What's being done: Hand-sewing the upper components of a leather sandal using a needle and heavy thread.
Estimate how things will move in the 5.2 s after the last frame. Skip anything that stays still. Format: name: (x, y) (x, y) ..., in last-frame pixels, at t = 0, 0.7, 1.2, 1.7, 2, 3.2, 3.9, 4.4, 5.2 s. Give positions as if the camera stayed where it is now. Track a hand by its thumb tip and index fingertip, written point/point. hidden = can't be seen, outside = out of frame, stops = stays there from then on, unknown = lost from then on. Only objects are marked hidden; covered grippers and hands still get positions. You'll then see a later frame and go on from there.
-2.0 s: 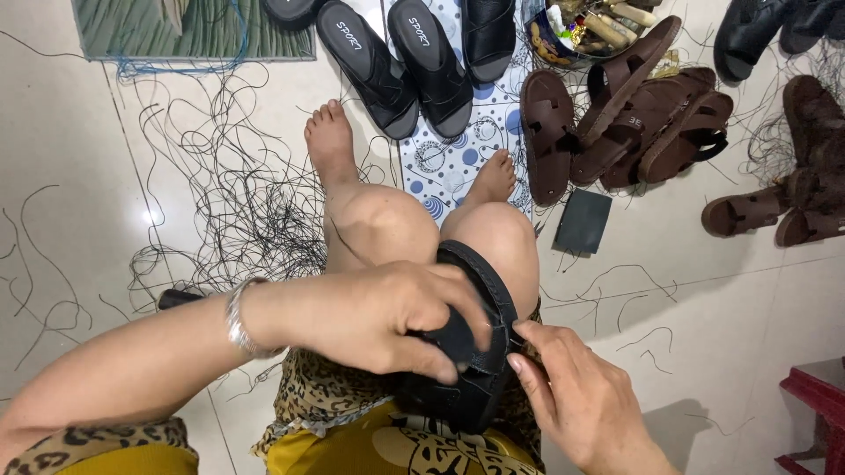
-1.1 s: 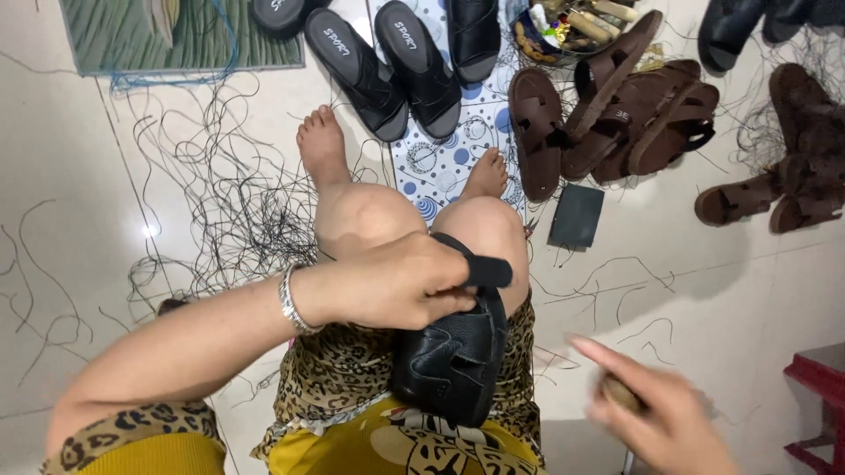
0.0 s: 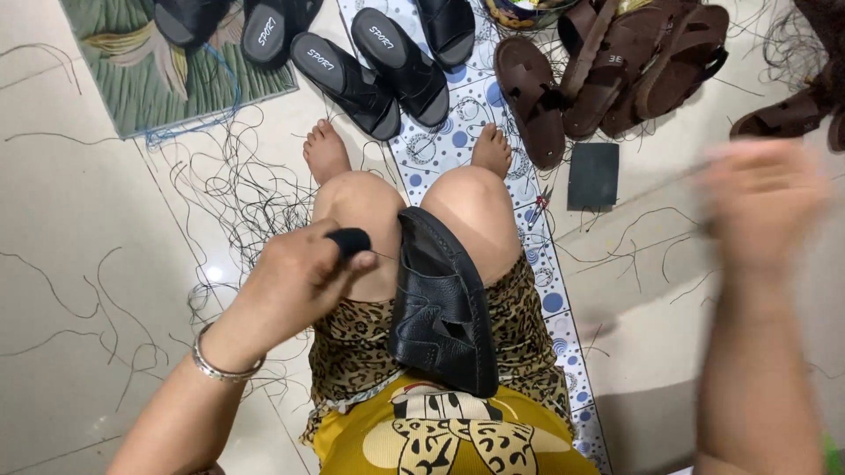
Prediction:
black leather sandal: (444, 306) (444, 306) (444, 306) (445, 313) (448, 310) (429, 326) stops
wooden-handled sewing awl: (518, 340) (542, 320) (620, 281) (521, 302) (505, 299) (499, 314) (570, 328) (562, 329) (549, 330)
black sewing thread: (385, 256) (354, 248) (352, 246) (355, 250) (355, 250) (457, 287) (507, 324) (366, 242) (500, 272)
left hand: (370, 262)/(348, 273) (131, 112)/(176, 140) (310, 236)/(285, 213) (462, 320)/(420, 317) (464, 322)/(422, 320) (433, 289)/(431, 284) (395, 260)/(404, 227) (298, 232)/(295, 225) (325, 252)/(358, 277)
right hand: (725, 181)/(727, 162) (514, 320)/(507, 333) (580, 270)/(566, 214) (541, 328)/(505, 286) (548, 324)/(492, 286) (496, 327)/(495, 299) (537, 328)/(545, 326) (726, 219)/(730, 224) (510, 334)/(504, 341)

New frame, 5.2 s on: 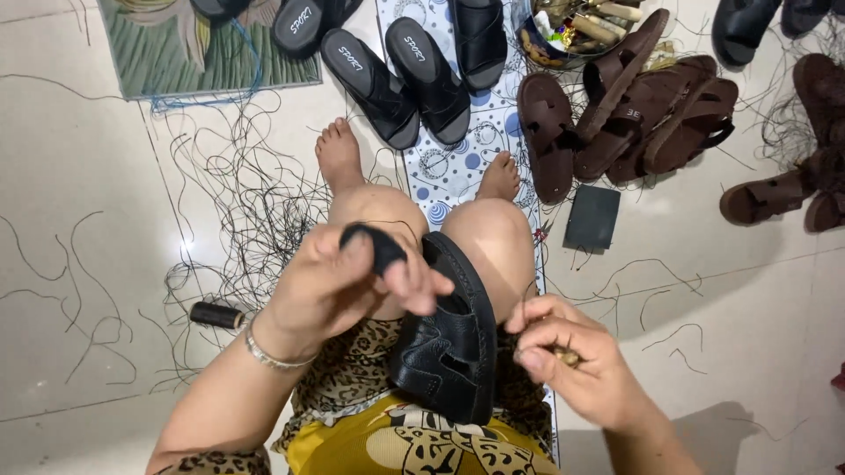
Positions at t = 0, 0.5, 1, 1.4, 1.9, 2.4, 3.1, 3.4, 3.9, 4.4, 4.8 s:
black leather sandal: (446, 332) (446, 332) (441, 342) (443, 341) (443, 341) (441, 342) (455, 340) (456, 340) (454, 357) (455, 345) (450, 327)
wooden-handled sewing awl: (565, 356) (610, 311) (520, 332) (518, 328) (512, 318) (503, 323) (507, 324) (512, 334) (513, 341) (546, 339) (577, 338)
black sewing thread: (526, 293) (366, 279) hidden hidden hidden hidden hidden hidden hidden hidden (514, 327)
left hand: (370, 255)/(401, 284) (296, 233)/(286, 245) (452, 304)/(453, 288) (455, 303)/(443, 294) (455, 289)/(450, 289) (454, 291)/(448, 289) (435, 333)/(424, 325) (416, 366)/(415, 359) (448, 327)/(444, 322) (451, 306)/(421, 304) (431, 301)/(403, 302)
right hand: (524, 355)/(517, 361) (597, 291)/(602, 249) (545, 354)/(498, 323) (548, 353)/(500, 316) (539, 341)/(507, 306) (510, 332)/(518, 319) (518, 338)/(515, 318) (522, 347)/(521, 326) (529, 361)/(523, 332) (579, 360)/(566, 365) (539, 357)/(535, 362)

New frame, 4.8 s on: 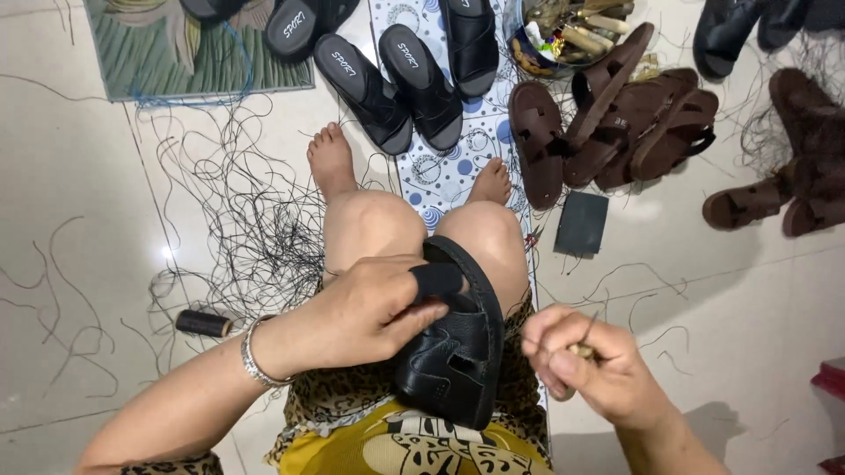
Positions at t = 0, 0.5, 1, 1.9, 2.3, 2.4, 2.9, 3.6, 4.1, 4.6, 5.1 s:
black leather sandal: (453, 338) (451, 334) (451, 334) (460, 333) (459, 326) (455, 317) (456, 335) (450, 333) (449, 335) (442, 339) (442, 339)
wooden-handled sewing awl: (581, 350) (566, 352) (554, 354) (522, 328) (535, 327) (530, 325) (508, 317) (589, 360) (517, 322) (530, 336) (547, 355)
black sewing thread: (518, 338) (385, 309) (394, 241) (374, 244) (374, 244) (374, 244) (416, 240) (547, 343) (511, 279) (597, 310) (400, 233)
left hand: (435, 312)/(407, 314) (372, 326)/(327, 335) (262, 117)/(337, 142) (459, 338)/(415, 342) (473, 334)/(430, 348) (466, 331)/(433, 347) (428, 337)/(401, 334) (431, 282)/(425, 272) (419, 293)/(432, 263) (379, 277)/(386, 252) (345, 234)/(377, 273)
right hand: (543, 369)/(539, 373) (717, 224)/(717, 228) (516, 354)/(506, 347) (543, 349)/(500, 317) (549, 349)/(502, 295) (515, 339)/(502, 311) (507, 329)/(507, 302) (607, 375)/(593, 352) (528, 294)/(516, 285) unknown

